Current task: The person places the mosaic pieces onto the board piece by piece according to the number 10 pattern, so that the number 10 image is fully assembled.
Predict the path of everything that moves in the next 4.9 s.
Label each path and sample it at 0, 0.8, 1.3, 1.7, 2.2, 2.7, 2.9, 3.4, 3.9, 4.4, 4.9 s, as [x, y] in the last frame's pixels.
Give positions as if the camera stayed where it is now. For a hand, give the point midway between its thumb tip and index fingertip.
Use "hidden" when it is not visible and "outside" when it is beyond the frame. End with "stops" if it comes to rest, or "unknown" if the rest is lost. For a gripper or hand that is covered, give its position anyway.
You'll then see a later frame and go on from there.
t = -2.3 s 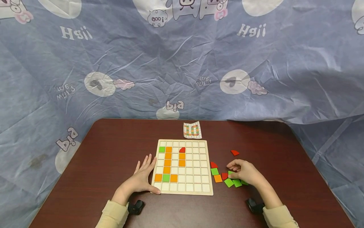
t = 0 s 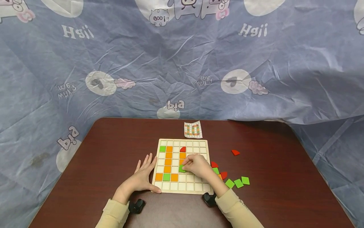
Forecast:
red quarter-circle tile: [214, 165] [214, 165] [214, 165] [214, 165] [214, 165] [214, 165] [214, 163] [213, 165] [210, 162] [194, 167] [184, 172]
right hand: [186, 168] [186, 169] [190, 166] [206, 162] [221, 162] [217, 163] [216, 164] [216, 166] [212, 164] [196, 168] [187, 173]

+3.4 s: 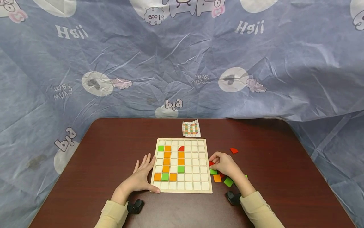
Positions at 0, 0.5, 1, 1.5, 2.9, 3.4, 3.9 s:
red quarter-circle tile: [212, 163] [208, 161] [192, 167] [182, 172] [181, 177] stops
right hand: [214, 165] [210, 163] [195, 167] [185, 172] [187, 174] [207, 165] [225, 167]

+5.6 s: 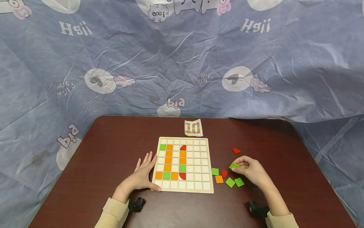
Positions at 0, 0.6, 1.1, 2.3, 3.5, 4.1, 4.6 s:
green square tile: [234, 166] [198, 169] [191, 174] stops
right hand: [236, 167] [202, 168] [194, 174] [210, 161] [240, 148] [239, 151] [235, 152]

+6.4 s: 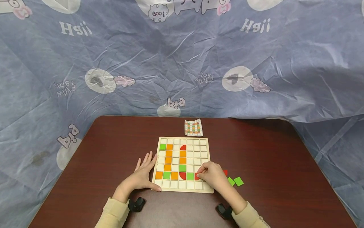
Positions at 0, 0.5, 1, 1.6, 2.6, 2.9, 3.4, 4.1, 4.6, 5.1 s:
green square tile: [215, 172] [215, 172] [215, 172] [215, 172] [215, 173] [214, 170] [205, 161] [198, 165] [197, 168] [198, 168]
right hand: [202, 176] [205, 171] [224, 164] [219, 169] [218, 174] [218, 171] [211, 162] [203, 165] stops

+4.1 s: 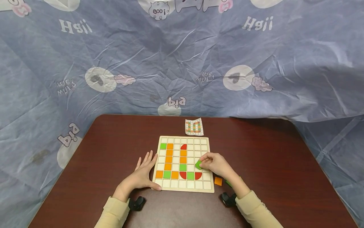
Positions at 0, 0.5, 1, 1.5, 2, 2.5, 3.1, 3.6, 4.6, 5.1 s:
green square tile: [240, 182] [240, 182] [240, 182] [240, 182] [240, 182] [240, 182] [240, 181] [240, 181] [225, 163] [208, 154]
right hand: [204, 164] [202, 167] [202, 166] [216, 159] [234, 167] [242, 178] [242, 183] [243, 183] [228, 164] [212, 154]

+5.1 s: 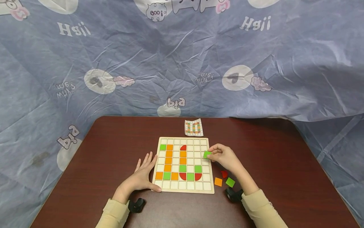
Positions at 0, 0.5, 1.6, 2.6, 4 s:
green square tile: [207, 155] [197, 160] stops
right hand: [212, 154] [202, 159] [206, 155] [231, 174] [233, 184]

